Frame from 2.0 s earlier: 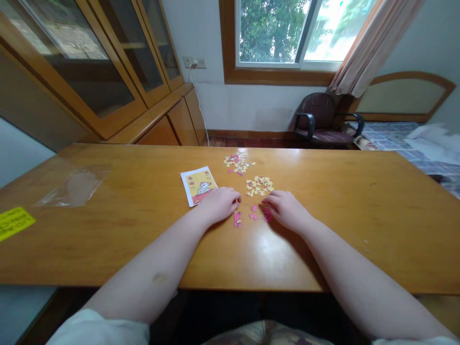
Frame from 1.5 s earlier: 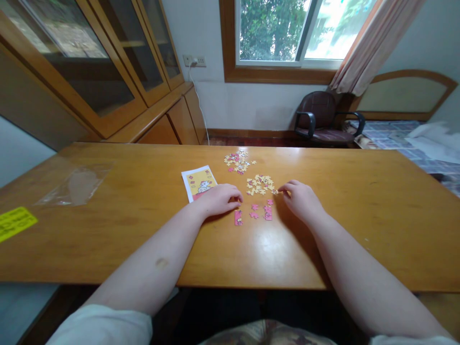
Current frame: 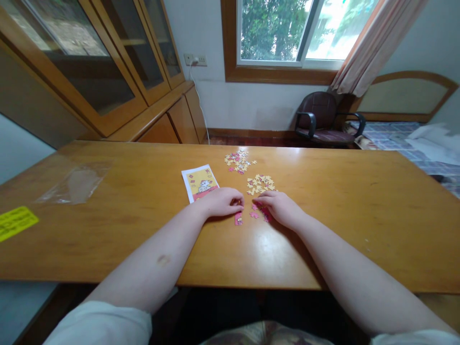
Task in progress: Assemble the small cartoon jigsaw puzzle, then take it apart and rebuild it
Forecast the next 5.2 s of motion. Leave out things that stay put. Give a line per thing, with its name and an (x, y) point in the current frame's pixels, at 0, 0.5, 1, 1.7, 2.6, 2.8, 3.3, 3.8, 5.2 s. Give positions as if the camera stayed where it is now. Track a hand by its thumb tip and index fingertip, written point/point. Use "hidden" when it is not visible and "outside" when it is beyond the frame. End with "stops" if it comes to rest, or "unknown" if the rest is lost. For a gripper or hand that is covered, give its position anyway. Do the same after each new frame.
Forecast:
pink jigsaw piece: (264, 207) (264, 209) (264, 209) (264, 209) (249, 220) (245, 221) stops
right hand: (262, 203)/(253, 203) (271, 201)/(265, 202) (274, 202)/(274, 201) (276, 207)/(276, 208) (251, 221)/(250, 220) (246, 223)/(245, 222) (243, 222)/(245, 222) (246, 226)/(244, 227) (256, 223)/(256, 223)

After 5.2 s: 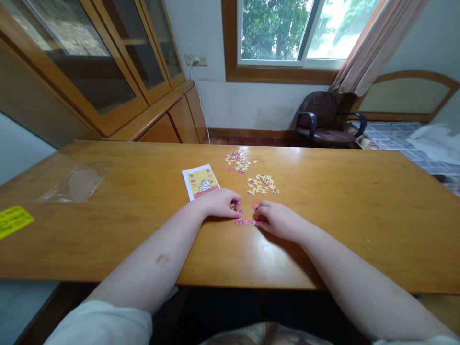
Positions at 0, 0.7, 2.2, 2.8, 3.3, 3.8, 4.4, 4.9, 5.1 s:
pink jigsaw piece: (255, 206) (255, 206) (255, 209) (259, 212) (259, 220) stops
right hand: (257, 223)/(256, 222) (253, 223)/(252, 221) (256, 209)/(252, 209) (259, 216)/(259, 215) (264, 222)/(260, 223) (261, 223)/(257, 224) (267, 218)/(261, 211) (273, 220)/(266, 214) (271, 222)/(266, 215)

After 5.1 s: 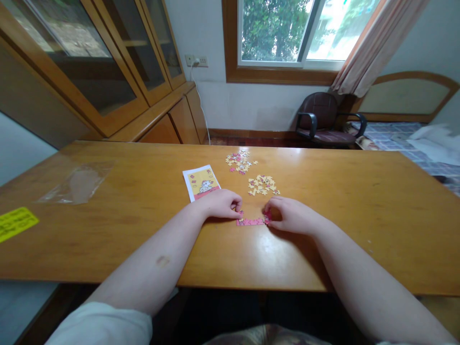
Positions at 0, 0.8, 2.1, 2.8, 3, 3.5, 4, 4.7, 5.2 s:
left hand: (241, 217)/(234, 213) (241, 217)/(234, 213) (240, 212)/(239, 209) (242, 213)/(240, 211) (241, 214)/(238, 213) (240, 215)/(238, 215) (241, 209)/(240, 211) (240, 169)/(242, 171) (251, 187)/(252, 186)
right hand: (271, 223)/(267, 216) (267, 224)/(266, 222) (268, 216)/(268, 215) (268, 218)/(269, 217) (269, 220)/(269, 219) (269, 220)/(269, 220) (271, 208)/(269, 210) (275, 173)/(272, 173) (270, 184)/(267, 187)

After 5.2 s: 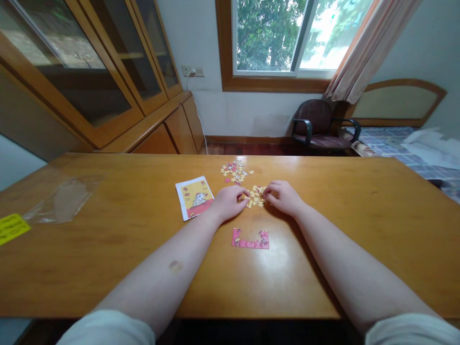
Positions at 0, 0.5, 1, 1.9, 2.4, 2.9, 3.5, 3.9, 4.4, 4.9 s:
joined yellow jigsaw pieces: hidden (258, 205) (258, 205) (258, 205) (258, 217) (250, 225) stops
yellow jigsaw piece: hidden hidden hidden hidden hidden hidden hidden (266, 202) (260, 207) (248, 214)
left hand: (247, 199)/(248, 198) (251, 209)/(253, 205) (253, 215)/(258, 201) (249, 205)/(254, 203) (253, 216)/(263, 219) (248, 215)/(256, 222) (243, 200)/(250, 200) (240, 196)/(247, 197) (240, 196)/(247, 197) (235, 189)/(241, 190)
right hand: (266, 195)/(264, 198) (268, 194)/(272, 205) (266, 192)/(268, 205) (259, 204)/(266, 213) (278, 179)/(275, 190) (275, 182)/(276, 194) (270, 193)/(267, 191) (268, 203)/(267, 201) (263, 210)/(259, 205) (250, 214)/(248, 211)

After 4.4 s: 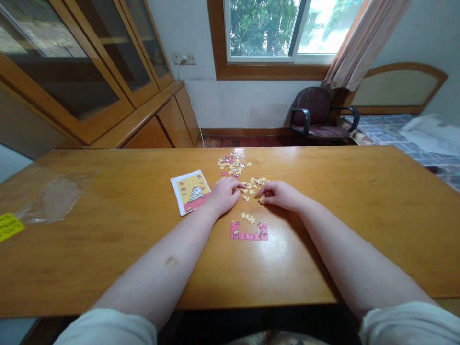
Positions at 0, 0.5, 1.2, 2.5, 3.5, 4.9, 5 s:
yellow jigsaw piece: (259, 199) (247, 207) (234, 216) stops
left hand: (238, 189)/(245, 190) (232, 182)/(239, 182) (231, 180)/(237, 180) (233, 207)/(236, 212) (231, 209)/(231, 215) (234, 195)/(238, 198) (235, 193)/(240, 193)
right hand: (261, 202)/(257, 197) (248, 206)/(246, 204) (235, 217)/(231, 214) (238, 248)/(247, 236) (237, 245)/(247, 236) (238, 230)/(246, 224) (247, 213)/(253, 213)

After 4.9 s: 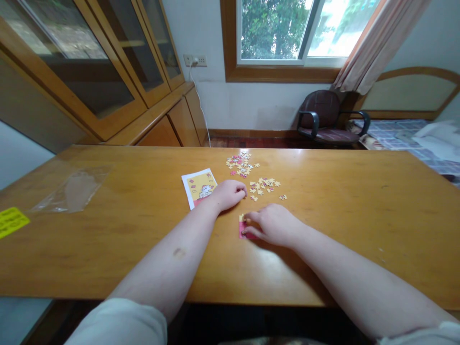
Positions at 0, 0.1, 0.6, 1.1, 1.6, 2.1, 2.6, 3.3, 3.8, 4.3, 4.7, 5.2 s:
yellow jigsaw piece: hidden hidden (277, 182) (277, 182) (278, 182) (283, 181) (269, 206) (268, 216) stops
left hand: (242, 194)/(245, 198) (243, 193)/(248, 192) (244, 190)/(249, 187) (243, 190)/(248, 190) (243, 190)/(248, 191) (245, 190)/(250, 192) (272, 238)/(268, 234) (271, 252)/(269, 230) (268, 256)/(271, 227) (270, 241)/(268, 234) (259, 212)/(259, 211) (249, 202)/(255, 203)
right hand: (246, 228)/(253, 223) (255, 212)/(260, 213) (286, 182)/(283, 182) (281, 181)/(274, 177) (282, 182)/(275, 182) (285, 181)/(284, 178) (271, 208)/(271, 207) (270, 219)/(269, 218) (271, 220)/(270, 218) (258, 219)/(254, 220) (270, 191)/(268, 192) (284, 183)/(285, 190)

